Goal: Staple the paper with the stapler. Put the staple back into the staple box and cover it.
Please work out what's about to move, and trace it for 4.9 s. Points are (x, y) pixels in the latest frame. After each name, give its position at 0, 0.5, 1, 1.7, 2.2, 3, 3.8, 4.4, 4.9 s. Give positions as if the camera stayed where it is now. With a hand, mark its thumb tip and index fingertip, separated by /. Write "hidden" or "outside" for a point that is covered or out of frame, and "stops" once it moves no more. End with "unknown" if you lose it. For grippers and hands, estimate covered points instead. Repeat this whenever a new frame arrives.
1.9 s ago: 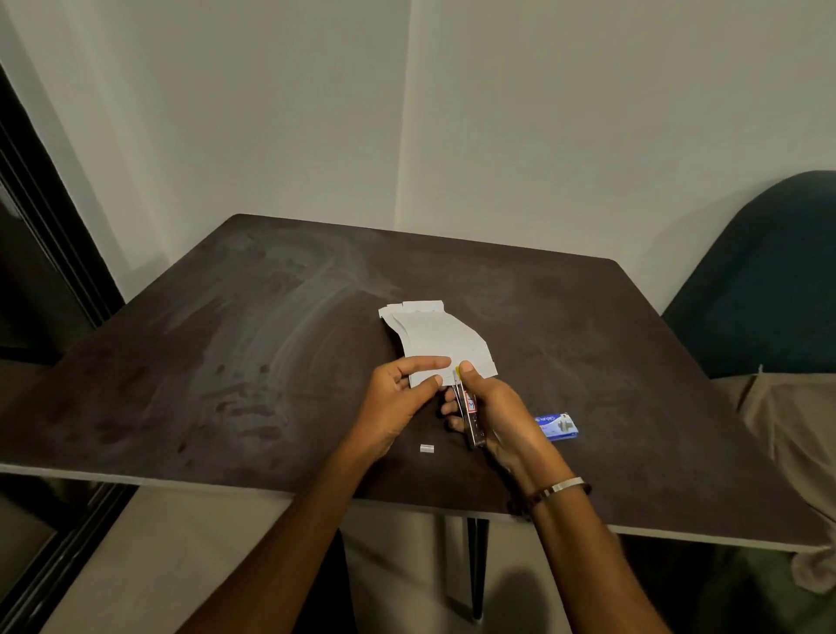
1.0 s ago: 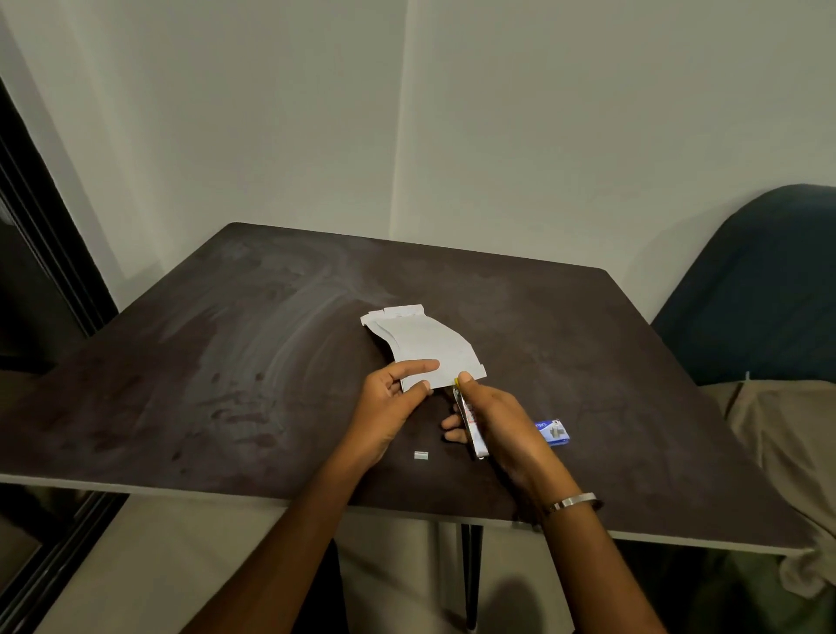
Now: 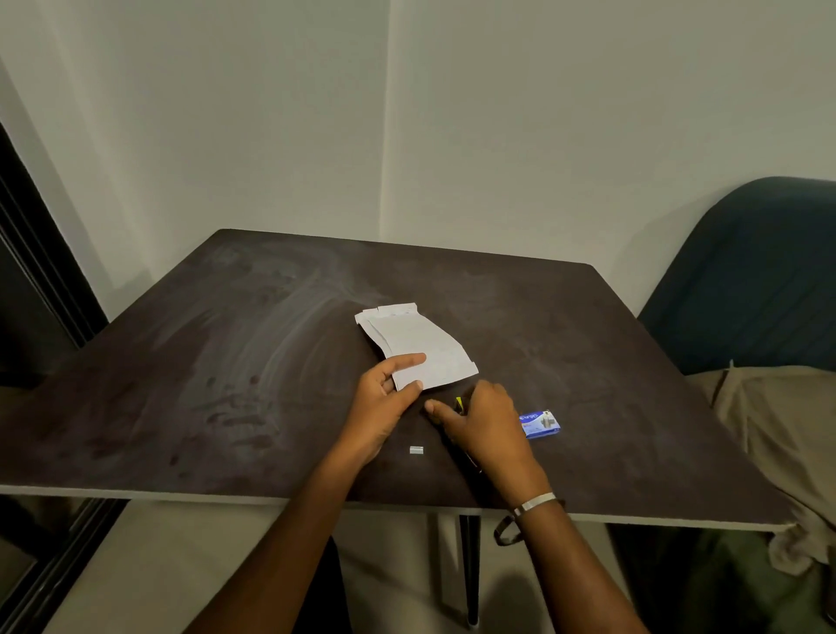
white paper sheets: (418, 346) (464, 332) (541, 326) (570, 319) stops
metal stapler with yellow tips: (460, 421) (467, 441) (467, 441) (467, 441) (467, 441) (467, 441) (467, 441) (443, 412) (407, 397)
left hand: (420, 384)/(425, 359) (463, 367)/(458, 345) (537, 358)/(534, 341) (574, 347)/(569, 330) (551, 356)/(543, 345) (458, 368)/(455, 367) (422, 384)/(434, 381) (408, 411)/(416, 394) (401, 411)/(402, 387)
right hand: (429, 400)/(462, 400) (489, 377)/(486, 368) (569, 366)/(562, 359) (599, 359)/(593, 343) (598, 367)/(606, 343) (506, 417)/(507, 403) (485, 426)/(485, 405) (441, 414)/(451, 418) (419, 433)/(414, 415)

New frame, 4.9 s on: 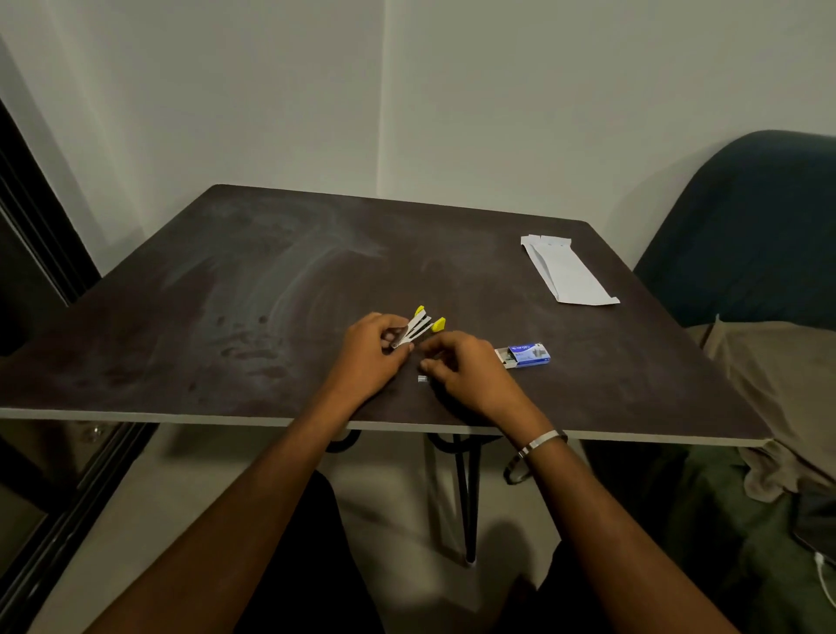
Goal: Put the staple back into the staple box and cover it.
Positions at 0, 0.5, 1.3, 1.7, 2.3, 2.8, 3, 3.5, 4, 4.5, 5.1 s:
metal stapler with yellow tips: (413, 332) (391, 336) stops
small strip of staples: (422, 378) (435, 375) (532, 351) (514, 346) (504, 343) (503, 344) hidden hidden hidden hidden hidden
left hand: (408, 345)/(409, 323) (375, 346)/(383, 326) (516, 367)/(506, 337) (502, 361)/(500, 340) (491, 345)/(499, 335) stops
right hand: (426, 362)/(421, 347) (437, 374)/(438, 374) (531, 353)/(529, 348) (521, 344)/(515, 340) (511, 347)/(504, 334) (514, 347)/(507, 335) (510, 348)/(503, 336) (517, 355)/(514, 341) (516, 355)/(503, 342) (510, 347)/(513, 347) (510, 347)/(509, 344)

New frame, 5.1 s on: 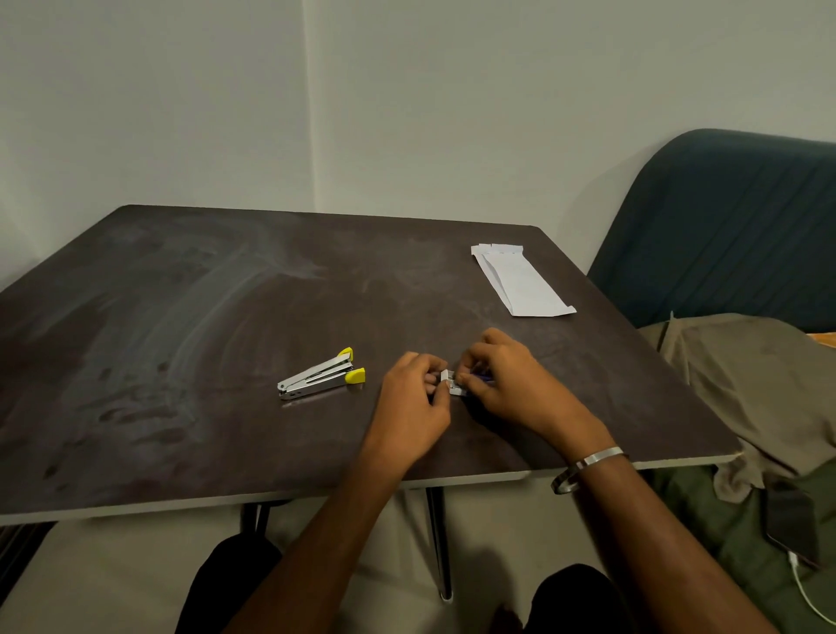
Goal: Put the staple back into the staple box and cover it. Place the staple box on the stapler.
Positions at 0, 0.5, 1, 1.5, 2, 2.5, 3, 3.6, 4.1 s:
metal stapler with yellow tips: (320, 376) (320, 376) (320, 376) (320, 376) (320, 376) (317, 377) (341, 377) (373, 381) (370, 386)
blue staple box: (469, 382) (480, 386) (480, 388) (483, 392) (483, 393) (478, 392) (439, 383) (377, 368) (377, 375)
left hand: (442, 378)/(448, 367) (443, 381)/(448, 364) (441, 387)/(456, 375) (459, 392)/(467, 383) (456, 394)/(466, 375) (336, 393)/(320, 352) (335, 393)/(335, 369) (364, 396)/(362, 348) (362, 395)/(360, 353)
right hand: (461, 375)/(460, 372) (484, 406)/(485, 365) (493, 399)/(485, 376) (492, 400)/(484, 377) (488, 401)/(481, 377) (481, 405)/(477, 378) (443, 394)/(438, 373) (381, 379)/(374, 354) (379, 383)/(370, 359)

